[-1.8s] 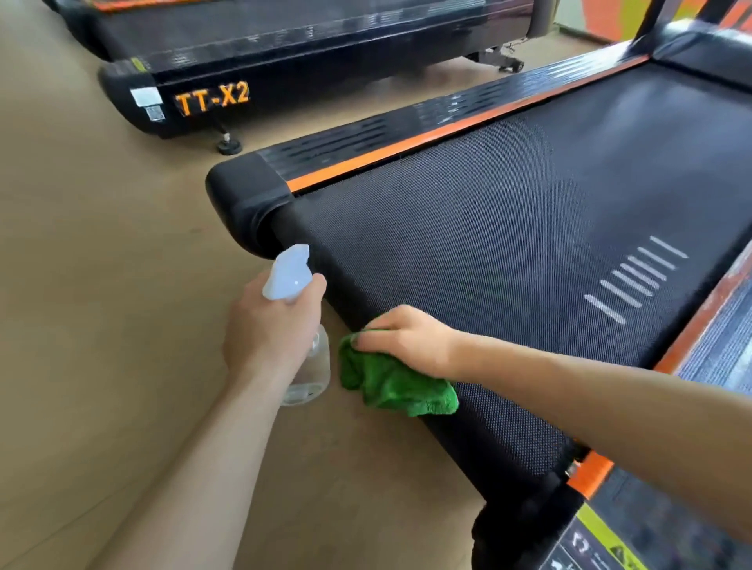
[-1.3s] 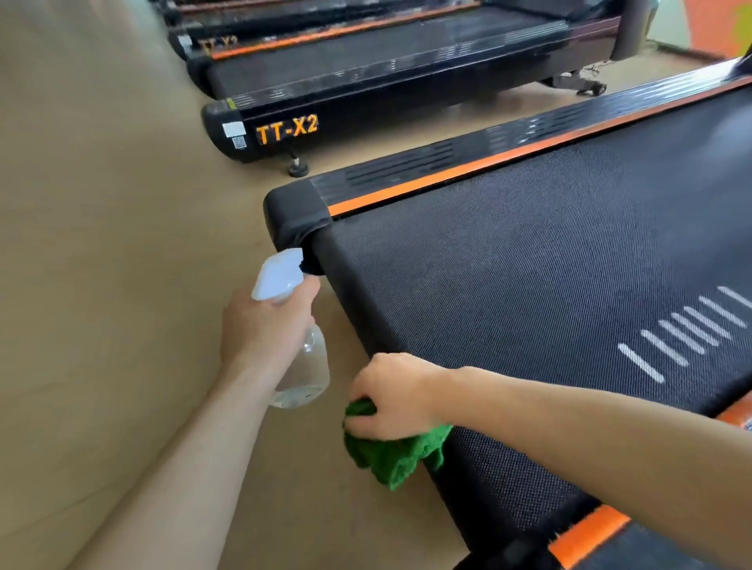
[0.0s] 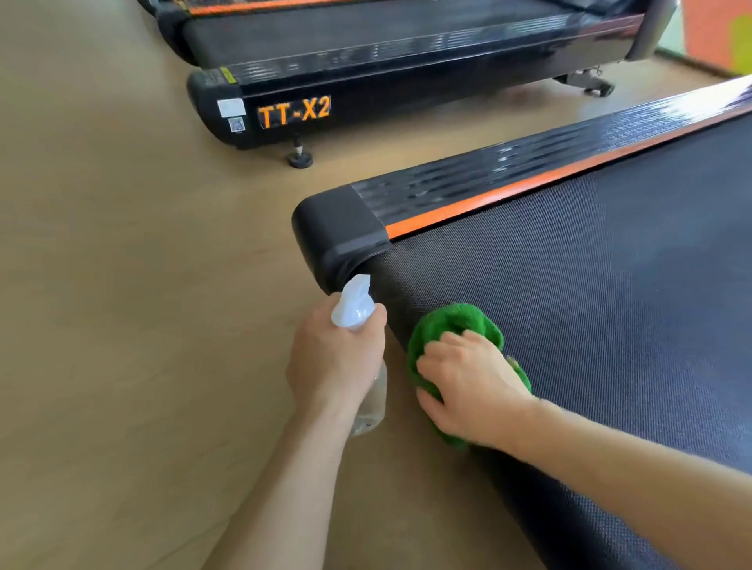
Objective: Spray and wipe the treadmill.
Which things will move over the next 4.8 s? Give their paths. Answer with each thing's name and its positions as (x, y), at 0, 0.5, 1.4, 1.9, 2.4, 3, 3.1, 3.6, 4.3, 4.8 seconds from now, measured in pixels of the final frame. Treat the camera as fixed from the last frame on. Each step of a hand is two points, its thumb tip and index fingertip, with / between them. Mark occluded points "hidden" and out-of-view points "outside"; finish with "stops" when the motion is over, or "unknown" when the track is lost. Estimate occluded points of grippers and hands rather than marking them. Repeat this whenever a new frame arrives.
clear spray bottle with white nozzle: (361, 350) (350, 336) (382, 333) (402, 349) (390, 365) (336, 336) (334, 330) (356, 335) (337, 320) (354, 321)
green cleaning cloth: (462, 358) (421, 289) (450, 322) (560, 411) (568, 417) (469, 267) (466, 267) (424, 308) (408, 293) (439, 342)
left hand: (373, 306)/(364, 333) (360, 287)/(349, 313) (394, 287)/(388, 303) (417, 297)/(409, 315) (408, 315)/(395, 331) (345, 283)/(337, 300) (341, 283)/(336, 299) (366, 292)/(349, 320) (346, 272)/(335, 298) (366, 273)/(354, 300)
right hand: (419, 390)/(438, 387) (367, 302)/(374, 302) (414, 327)/(436, 333) (530, 402)/(562, 423) (532, 405)/(568, 425) (453, 230)/(456, 243) (445, 234)/(450, 248) (379, 325)/(393, 325) (365, 311)/(368, 312) (403, 359)/(421, 357)

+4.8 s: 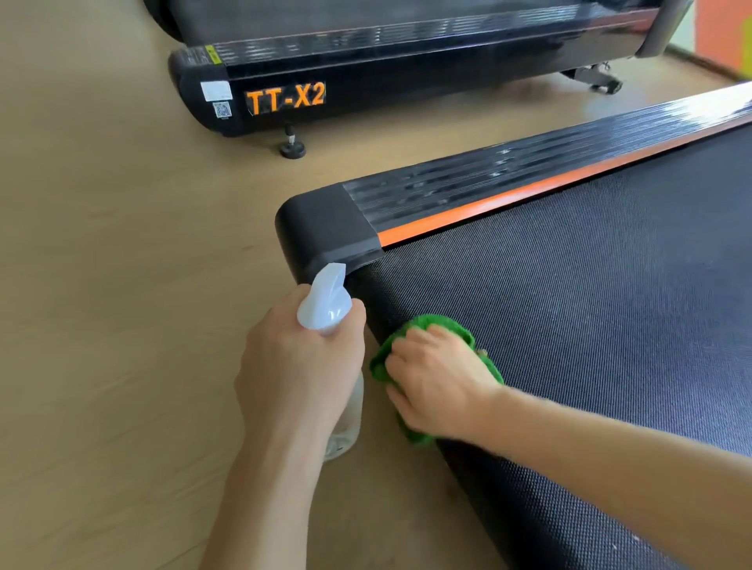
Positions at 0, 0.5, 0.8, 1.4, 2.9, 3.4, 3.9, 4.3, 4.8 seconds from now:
clear spray bottle with white nozzle: (335, 353) (391, 358) (421, 367) (470, 377) (538, 427) (546, 292) (553, 200) (560, 198) (591, 153)
green cleaning cloth: (432, 368) (468, 376) (461, 297) (546, 390) (568, 452) (542, 326) (557, 327) (546, 324) (541, 322)
left hand: (351, 297)/(336, 328) (408, 302)/(400, 325) (439, 312)/(428, 336) (500, 318)/(481, 340) (602, 361)/(566, 380) unknown
right hand: (392, 386)/(412, 383) (448, 369)/(473, 382) (448, 274)/(460, 291) (534, 368)/(551, 381) (508, 425)/(532, 448) (513, 298)/(522, 315) (510, 305)/(524, 318) (508, 301)/(525, 312) (506, 301)/(525, 311)

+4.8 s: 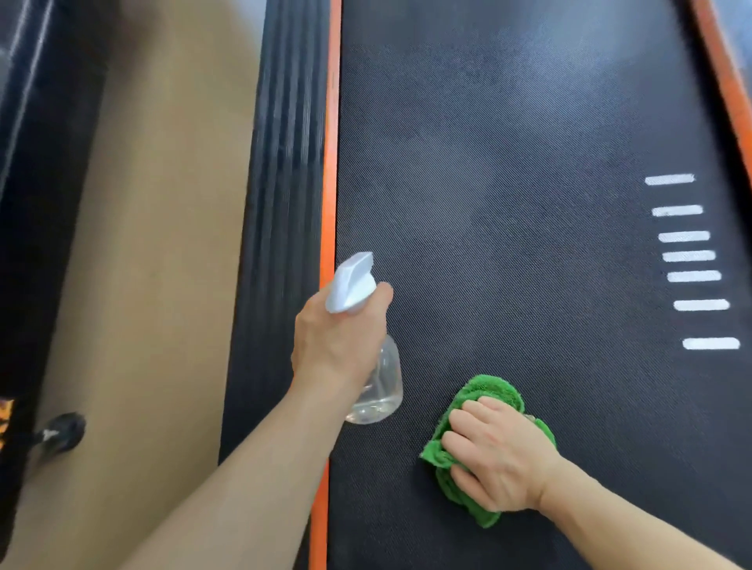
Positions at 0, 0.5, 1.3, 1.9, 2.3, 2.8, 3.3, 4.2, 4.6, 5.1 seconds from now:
clear spray bottle with white nozzle: (365, 338) (348, 366) (233, 513) (275, 426) (270, 440) (270, 438) (269, 434) stops
green cleaning cloth: (485, 447) (481, 445) (411, 510) (402, 342) (386, 494) (382, 413) (377, 488) (399, 388) (402, 555) (432, 473)
left hand: (387, 281)/(380, 306) (377, 326)/(369, 339) (265, 490)/(267, 480) (282, 437)/(287, 422) (276, 442)/(276, 444) (275, 443)/(276, 447) (271, 445)/(275, 437) (276, 441)/(280, 434) (276, 432)/(279, 434) (276, 432)/(283, 429)
right hand: (448, 463)/(467, 452) (453, 454)/(470, 447) (375, 497)/(396, 507) (377, 323)/(393, 333) (350, 487)/(367, 497) (351, 385)/(363, 406) (345, 457)/(361, 471) (377, 357)/(388, 381) (376, 533)/(393, 555) (413, 446)/(417, 471)

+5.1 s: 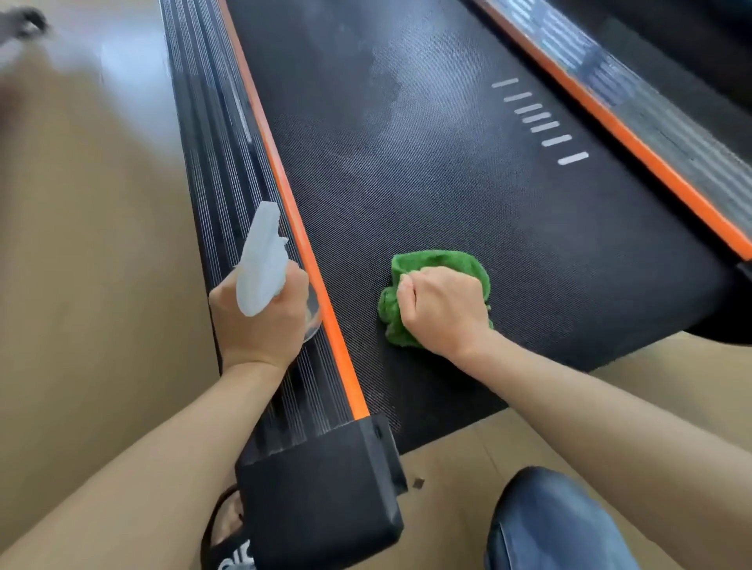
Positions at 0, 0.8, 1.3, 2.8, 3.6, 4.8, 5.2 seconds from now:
clear spray bottle with white nozzle: (275, 276) (275, 275) (274, 275) (191, 218) (241, 114) (214, 92) (222, 66)
green cleaning cloth: (432, 294) (392, 282) (366, 257) (376, 290) (352, 212) (339, 102) (334, 161)
left hand: (281, 265)/(284, 285) (284, 264)/(283, 284) (284, 266)/(286, 284) (229, 196)/(221, 196) (266, 79)/(264, 101) (239, 62)/(232, 82) (247, 36)/(246, 52)
right hand: (408, 275)/(419, 305) (361, 269)/(377, 296) (336, 234)/(355, 257) (362, 273)/(357, 301) (345, 180)/(344, 207) (324, 63)/(332, 87) (316, 141)/(326, 160)

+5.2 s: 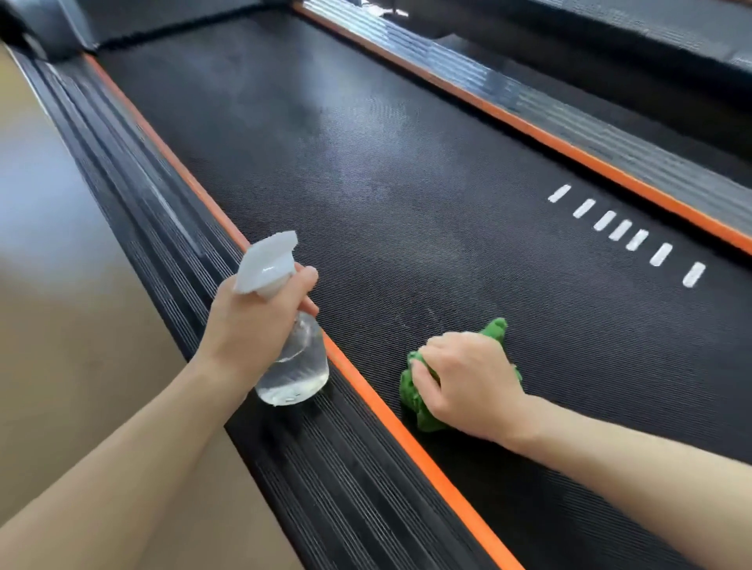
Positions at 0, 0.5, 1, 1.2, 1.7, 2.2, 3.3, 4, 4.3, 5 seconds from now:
clear spray bottle with white nozzle: (282, 320) (265, 318) (275, 314) (282, 316) (286, 317) (291, 332) (288, 326) (293, 323) (288, 323) (209, 277)
green cleaning cloth: (456, 378) (377, 280) (432, 379) (456, 283) (460, 397) (423, 344) (457, 409) (427, 372) (406, 325) (404, 365)
left hand: (308, 266)/(312, 287) (280, 271)/(282, 275) (292, 268)/(295, 274) (303, 271)/(304, 281) (309, 269)/(309, 281) (320, 283)/(319, 297) (313, 272)/(317, 302) (316, 269)/(324, 298) (309, 270)/(315, 294) (249, 225)/(245, 258)
right hand: (416, 354)/(437, 374) (347, 252)/(359, 272) (400, 343)/(421, 357) (439, 243)/(447, 266) (446, 337)/(461, 373) (422, 307)/(446, 289) (424, 391)/(446, 391) (383, 370)/(403, 375) (372, 306)/(389, 308) (363, 355)/(382, 374)

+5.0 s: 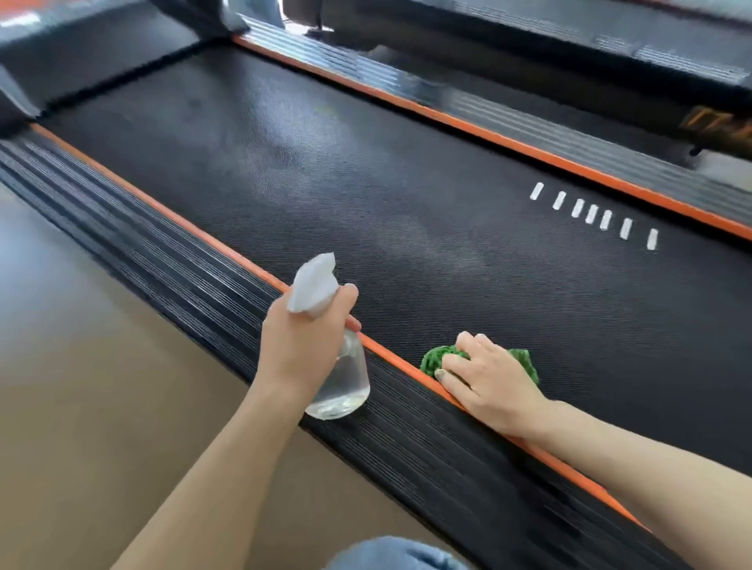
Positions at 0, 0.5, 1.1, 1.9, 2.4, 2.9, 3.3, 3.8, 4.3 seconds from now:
clear spray bottle with white nozzle: (328, 337) (380, 271) (415, 264) (407, 262) (334, 251) stops
green cleaning cloth: (476, 368) (449, 235) (483, 252) (467, 242) (436, 304) (428, 303) (411, 217) (440, 281) (413, 278)
left hand: (350, 284)/(356, 314) (406, 236)/(404, 259) (448, 229)/(445, 246) (440, 226)/(432, 248) (351, 228)/(353, 232) (354, 218)/(352, 229) stops
right hand: (440, 368)/(457, 380) (434, 213)/(443, 222) (465, 229)/(472, 237) (452, 217)/(457, 226) (406, 287)/(422, 295) (401, 287)/(417, 296) (393, 201)/(401, 213) (421, 267)/(437, 276) (394, 260)/(408, 271)

